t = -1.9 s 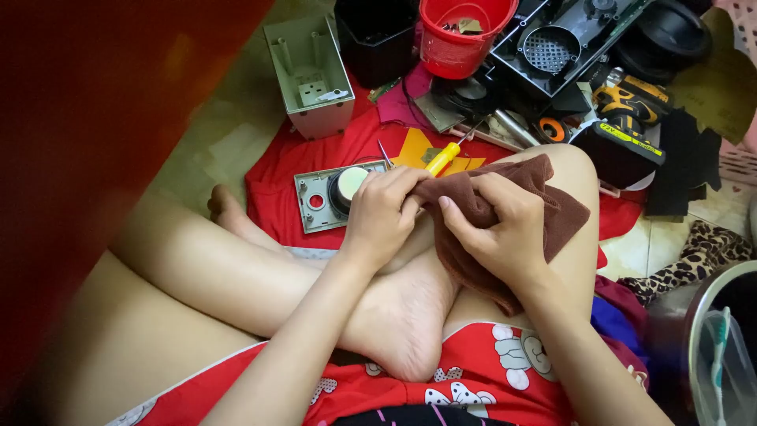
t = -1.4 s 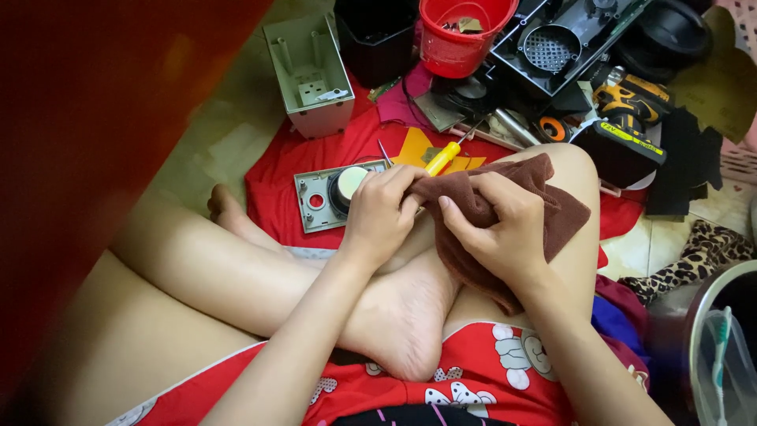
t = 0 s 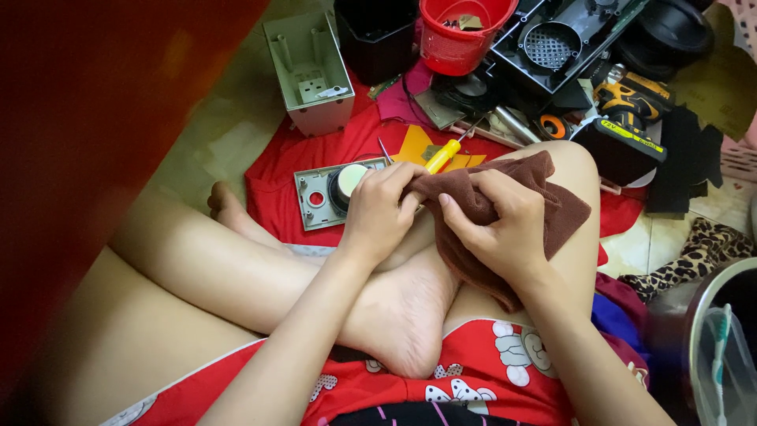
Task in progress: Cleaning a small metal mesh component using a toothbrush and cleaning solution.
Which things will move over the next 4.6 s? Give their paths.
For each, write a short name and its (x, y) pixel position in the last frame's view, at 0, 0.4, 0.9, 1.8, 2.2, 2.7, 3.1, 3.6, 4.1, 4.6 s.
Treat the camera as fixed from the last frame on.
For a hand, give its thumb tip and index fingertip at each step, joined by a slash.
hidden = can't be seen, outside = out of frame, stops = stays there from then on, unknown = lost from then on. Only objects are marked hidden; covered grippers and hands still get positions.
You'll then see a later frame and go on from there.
brown cloth: (509, 217) (509, 216) (510, 216) (508, 217) (504, 218) (504, 216) (504, 217) (476, 203) (495, 191) (495, 191)
left hand: (421, 189)/(429, 179) (421, 190)/(429, 180) (421, 192)/(429, 182) (423, 195)/(426, 184) (420, 210)/(435, 162) (427, 210)/(446, 190) (422, 196)/(435, 186) (411, 176)/(410, 176) (445, 234)/(460, 162) (422, 194)/(450, 180)
right hand: (440, 194)/(456, 188) (440, 194)/(455, 187) (442, 196)/(459, 189) (444, 196)/(457, 191) (447, 196)/(468, 207) (437, 200)/(452, 199) (434, 204)/(449, 182) (424, 242)/(468, 213) (476, 209)/(472, 198) (458, 214)/(464, 194)

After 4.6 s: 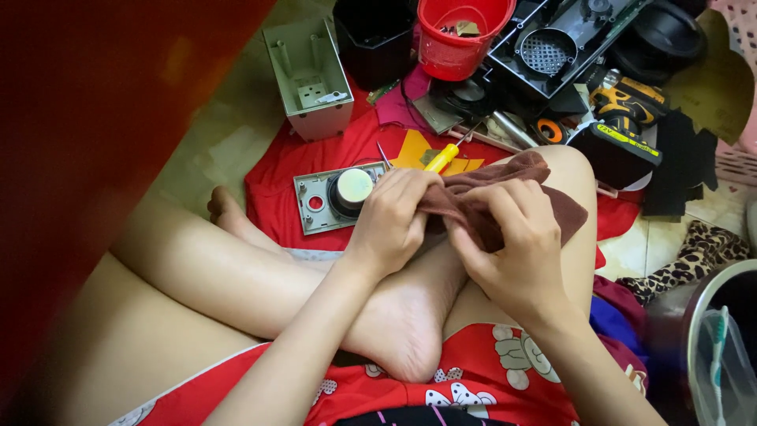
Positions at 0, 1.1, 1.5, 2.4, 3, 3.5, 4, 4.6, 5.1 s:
brown cloth: (491, 195) (627, 130) (554, 189) (504, 262) (501, 266) (494, 267) (490, 266) stops
left hand: (419, 199)/(447, 185) (474, 174)/(493, 154) (459, 219)/(462, 213) (454, 308)/(469, 222) (429, 346)/(452, 206) (428, 344)/(450, 202) (431, 342)/(452, 200) (428, 342)/(453, 200) (426, 349)/(452, 202)
right hand: (455, 219)/(460, 199) (714, 149)/(739, 87) (660, 228)/(631, 216) (537, 298)/(553, 303) (560, 348)/(562, 343) (490, 192)/(493, 160) (492, 211)/(505, 177) (490, 242)/(534, 193) (495, 248)/(534, 199)

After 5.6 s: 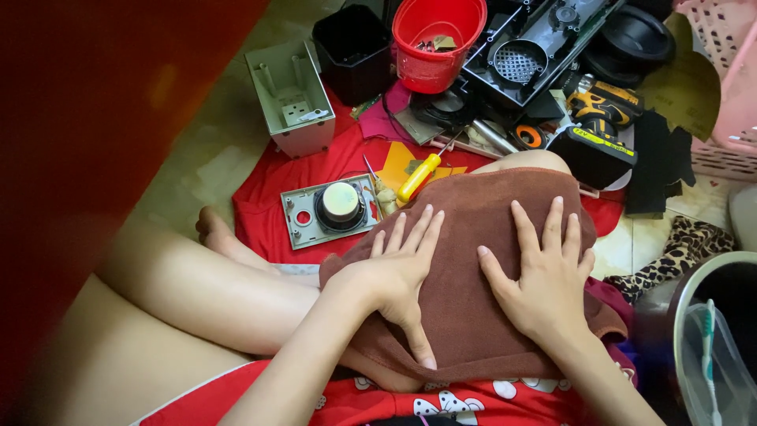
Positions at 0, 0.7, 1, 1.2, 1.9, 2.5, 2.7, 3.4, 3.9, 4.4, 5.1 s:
brown cloth: (473, 275) (477, 275) (475, 276) (474, 276) (468, 276) (455, 272) stops
grey panel with speaker driver: (332, 209) (332, 209) (332, 209) (332, 209) (332, 209) (329, 210) (332, 211) (340, 192) (334, 162) (359, 161) (420, 144)
left hand: (420, 366)/(437, 211) (463, 277)/(467, 209) (465, 252)/(465, 211) (459, 250)/(464, 212) (457, 255)/(461, 216) (360, 214)/(363, 184) (359, 233)/(344, 186) (336, 185)/(305, 169) (337, 182)/(303, 134) (373, 204)/(373, 162) (290, 145)/(271, 149)
right hand: (484, 257)/(518, 207) (483, 257)/(517, 204) (482, 257)/(516, 205) (483, 258)/(518, 206) (476, 234)/(511, 176) (471, 218)/(488, 185) (471, 219)/(487, 185) (473, 221)/(487, 188) (457, 191)/(448, 163) (450, 113)/(378, 153) (435, 185)/(442, 146)

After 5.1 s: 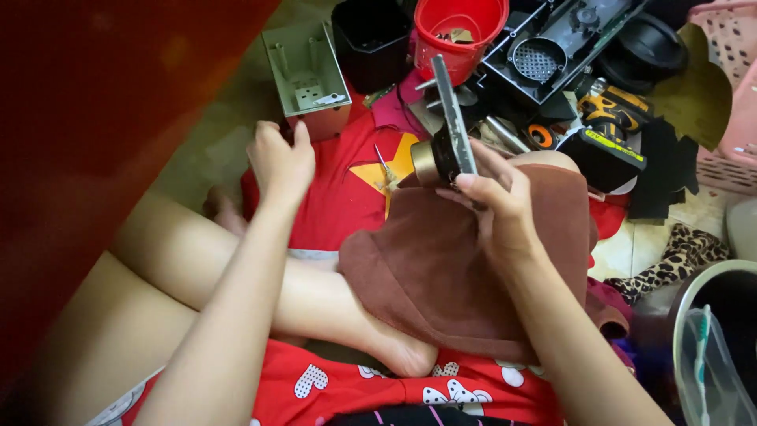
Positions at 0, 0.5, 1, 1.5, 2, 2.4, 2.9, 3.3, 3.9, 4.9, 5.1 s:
grey panel with speaker driver: (452, 133) (475, 139) (479, 139) (461, 145) (496, 133) (478, 135) (452, 146) (390, 104) (335, 152) (354, 136) (407, 136)
grey plastic speaker housing: (307, 80) (304, 81) (339, 163) (342, 165) (340, 167) (338, 168) (339, 167) (335, 168) (335, 168) (314, 166) (337, 165)
left hand: (303, 127)/(282, 130) (285, 115)/(278, 113) (313, 197)/(314, 209) (334, 194)/(316, 203) (327, 178)/(300, 186) (324, 177)/(313, 198) (323, 170)/(316, 197) (263, 138)/(302, 165) (260, 142)/(308, 160) (316, 178)/(315, 189) (321, 194)/(319, 199)
right hand: (457, 177)/(462, 138) (488, 187)/(465, 139) (502, 181)/(470, 151) (482, 193)/(458, 144) (529, 149)/(486, 120) (550, 152)/(450, 117) (521, 162)/(426, 136) (378, 160)/(405, 116) (324, 205)/(382, 119) (333, 190)/(392, 124) (389, 191)/(445, 129)

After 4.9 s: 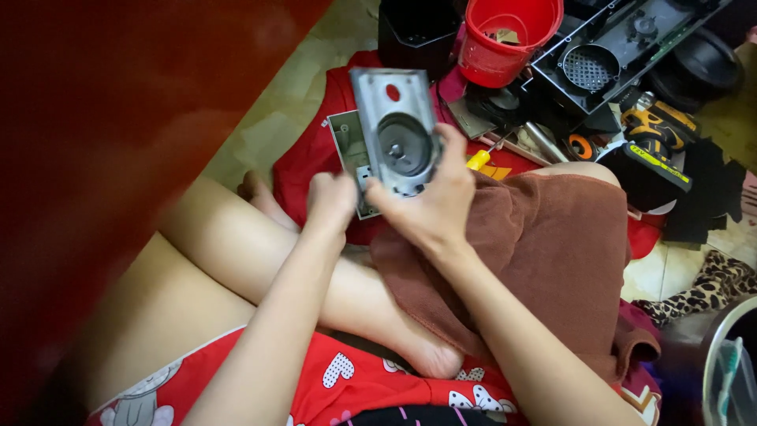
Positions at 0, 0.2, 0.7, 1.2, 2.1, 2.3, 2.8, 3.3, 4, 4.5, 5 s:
grey panel with speaker driver: (397, 133) (457, 136) (505, 164) (492, 175) (475, 178) (472, 180) (465, 182) (399, 175) (380, 168) (370, 173) (365, 186)
grey plastic speaker housing: (351, 160) (372, 160) (344, 102) (338, 82) stops
left hand: (349, 171)/(344, 182) (350, 188)/(347, 193) (319, 118)/(323, 126) (342, 128)/(364, 161) (441, 162)/(450, 173) (476, 182)/(456, 178) (475, 176)/(447, 168) (412, 215)/(379, 178) (365, 210)/(349, 159) (355, 218)/(339, 161) (368, 224)/(352, 163)
right hand: (369, 185)/(434, 123) (427, 190)/(487, 132) (451, 220)/(512, 152) (435, 230)/(494, 165) (433, 233)/(492, 170) (432, 237)/(490, 173) (431, 239)/(489, 170) (438, 221)/(490, 154) (439, 215)/(485, 160) stops

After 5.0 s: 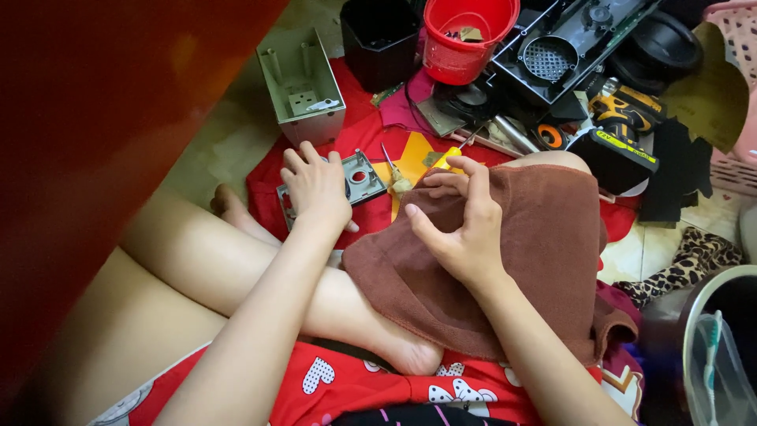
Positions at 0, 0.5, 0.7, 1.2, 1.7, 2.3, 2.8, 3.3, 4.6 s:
grey panel with speaker driver: (336, 189) (337, 196) (343, 192) (394, 185) stops
grey metal mesh grille: (441, 117) (441, 117) (441, 117) (441, 117) (452, 119) (465, 116) (449, 120) (452, 120) (656, 215)
black round speaker frame: (467, 101) (467, 101) (467, 101) (467, 101) (467, 101) (467, 101) (459, 103) (475, 98) (510, 109)
left hand: (348, 227)/(327, 167) (336, 212)/(333, 170) (329, 204)/(330, 164) (414, 117)/(395, 126) (426, 126)/(415, 135) (430, 136)/(426, 139) (419, 144)/(418, 147) (405, 147)/(407, 152) (547, 227)/(538, 232)
right hand: (407, 210)/(448, 156) (409, 209)/(448, 160) (414, 204)/(451, 159) (443, 206)/(467, 176) (449, 211)/(466, 184) (476, 178)/(487, 162) (461, 136)/(462, 110) (471, 122)/(475, 104) outside

